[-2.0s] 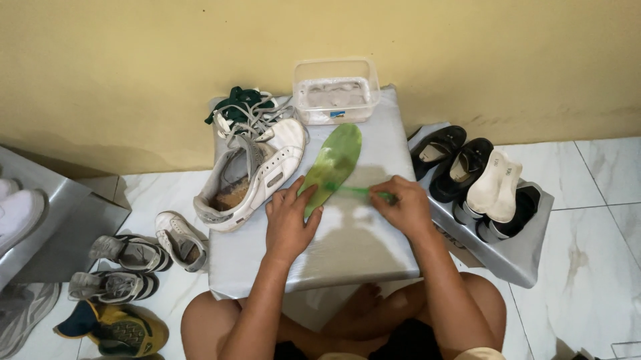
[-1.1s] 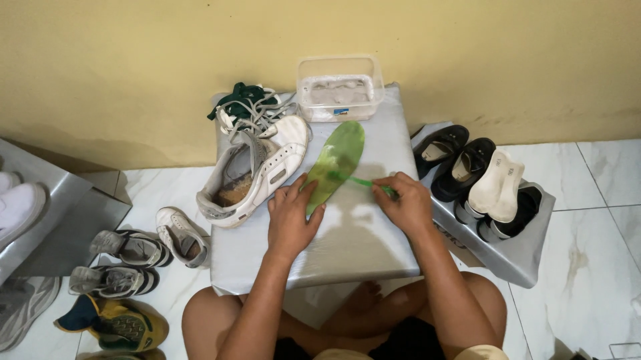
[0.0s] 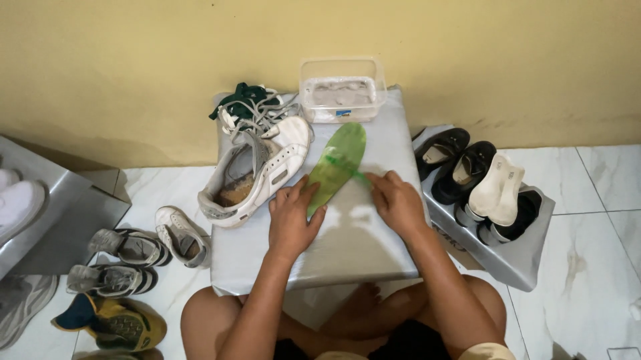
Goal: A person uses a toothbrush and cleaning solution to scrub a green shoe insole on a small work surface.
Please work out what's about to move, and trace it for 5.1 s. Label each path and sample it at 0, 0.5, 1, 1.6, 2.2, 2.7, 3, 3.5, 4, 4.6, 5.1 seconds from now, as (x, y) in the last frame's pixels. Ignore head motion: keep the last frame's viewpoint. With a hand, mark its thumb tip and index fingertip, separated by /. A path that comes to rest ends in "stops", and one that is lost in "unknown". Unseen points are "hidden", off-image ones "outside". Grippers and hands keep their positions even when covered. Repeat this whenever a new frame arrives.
green toothbrush: (356, 175) (348, 177) (364, 165) (370, 159) (363, 170) (375, 170) (370, 171) (367, 180) (369, 173) (362, 179) (365, 180)
left hand: (324, 208)/(317, 188) (324, 208)/(315, 193) (325, 214)/(315, 196) (321, 219)/(315, 197) (321, 219)/(315, 198) (321, 220)/(315, 197) (322, 221)/(316, 197) (323, 221)/(316, 195) (322, 219)/(316, 195) stops
right hand: (372, 191)/(366, 182) (373, 190)/(362, 179) (377, 181)/(369, 170) (386, 177)/(378, 166) (379, 184)/(371, 173) (389, 182)/(382, 172) (386, 185)/(380, 177) (383, 190)/(377, 181) (385, 185)/(378, 177) (381, 187)/(375, 179) (386, 187)/(381, 180)

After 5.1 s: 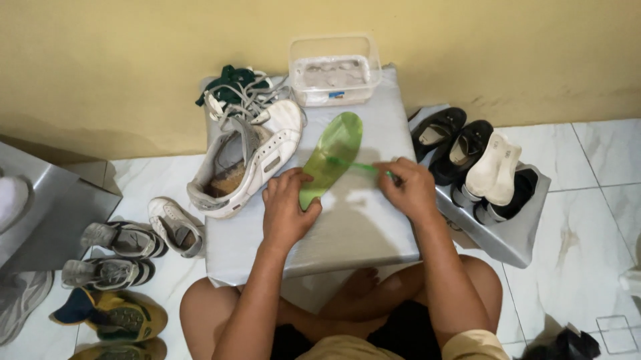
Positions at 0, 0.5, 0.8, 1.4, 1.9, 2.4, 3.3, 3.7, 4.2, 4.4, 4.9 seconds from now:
green toothbrush: (362, 167) (378, 153) (368, 164) (388, 136) (342, 71) (348, 78) (392, 101) (399, 105) (394, 90) (386, 101) (393, 135)
right hand: (383, 173)/(378, 167) (394, 166)/(388, 159) (385, 170)/(381, 164) (404, 156)/(399, 137) (356, 81)/(343, 72) (358, 78)/(354, 77) (410, 115)/(402, 101) (417, 129)/(409, 111) (413, 116)/(404, 97) (403, 122)/(396, 106) (407, 150)/(401, 141)

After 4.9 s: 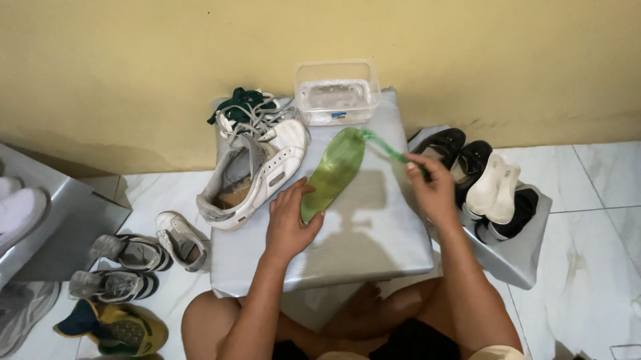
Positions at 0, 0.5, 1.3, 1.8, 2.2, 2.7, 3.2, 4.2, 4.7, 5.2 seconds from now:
green toothbrush: (394, 153) (345, 188) (339, 185) (343, 180) (354, 177) (353, 181) (348, 182) (356, 194) (362, 197) (365, 192)
right hand: (408, 168)/(402, 159) (366, 197)/(358, 189) (365, 197)/(354, 187) (367, 196)/(354, 183) (371, 196)/(363, 186) (370, 199)/(362, 189) (367, 199)/(358, 187) (373, 198)/(369, 192) (376, 198)/(374, 194) (378, 197)/(376, 193)

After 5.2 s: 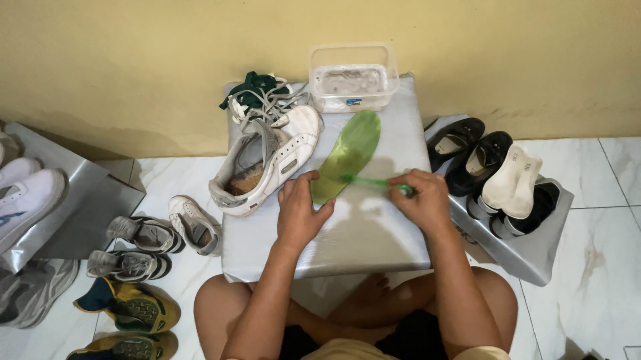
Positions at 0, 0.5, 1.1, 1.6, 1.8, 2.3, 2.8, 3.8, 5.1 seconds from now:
green toothbrush: (377, 183) (372, 172) (363, 170) (357, 167) (362, 157) (357, 168) (369, 156) (364, 160) (372, 160)
right hand: (390, 189)/(389, 184) (382, 182)/(383, 177) (376, 185)/(371, 176) (375, 176)/(369, 171) (377, 175)/(369, 170) (378, 177)/(367, 168) (384, 169)/(377, 161) (384, 168)/(376, 161) (390, 166)/(383, 158)

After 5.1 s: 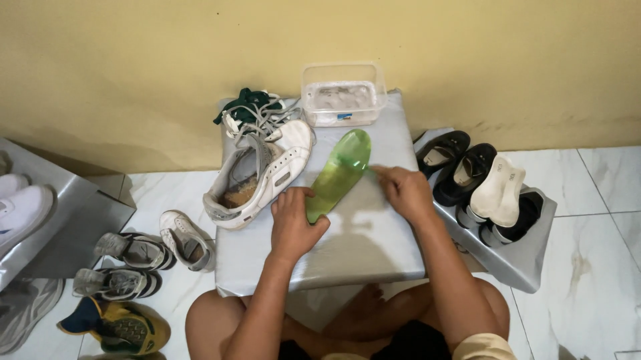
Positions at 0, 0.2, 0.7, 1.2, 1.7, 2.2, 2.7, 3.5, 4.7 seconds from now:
green toothbrush: (367, 170) (378, 160) (363, 186) (362, 197) (379, 178) (370, 194) (357, 200) (375, 174) (378, 169)
left hand: (323, 221)/(313, 196) (323, 221)/(313, 197) (324, 221)/(313, 196) (325, 221)/(314, 198) (324, 220)/(314, 197) (325, 219)/(315, 196) (325, 220)/(315, 197) (325, 219)/(315, 197) (319, 205)/(320, 188)
right hand: (384, 176)/(377, 169) (392, 176)/(384, 165) (383, 193)/(374, 185) (384, 199)/(377, 195) (396, 197)/(387, 193) (393, 206)/(384, 199) (383, 204)/(372, 196) (395, 184)/(386, 175) (395, 192)/(385, 183)

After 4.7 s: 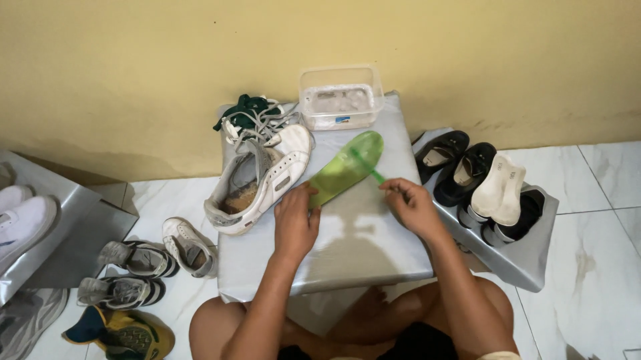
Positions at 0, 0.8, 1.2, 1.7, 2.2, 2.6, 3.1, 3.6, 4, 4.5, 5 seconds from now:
green shoe insole: (344, 170) (353, 158) stops
green toothbrush: (375, 173) (390, 171) (373, 179) (379, 176) (377, 176) (363, 187) (369, 180) (371, 177) (368, 179) (383, 175) (394, 169)
left hand: (317, 210)/(317, 194) (324, 195)/(323, 178) stops
right hand: (392, 196)/(382, 188) (390, 196)/(386, 184) (384, 199)/(380, 186) (387, 199)/(384, 186) (387, 198)/(383, 186) (378, 204)/(373, 195) (380, 202)/(376, 190) (380, 201)/(375, 187) (382, 199)/(377, 184) (392, 195)/(389, 180) (398, 190)/(396, 177)

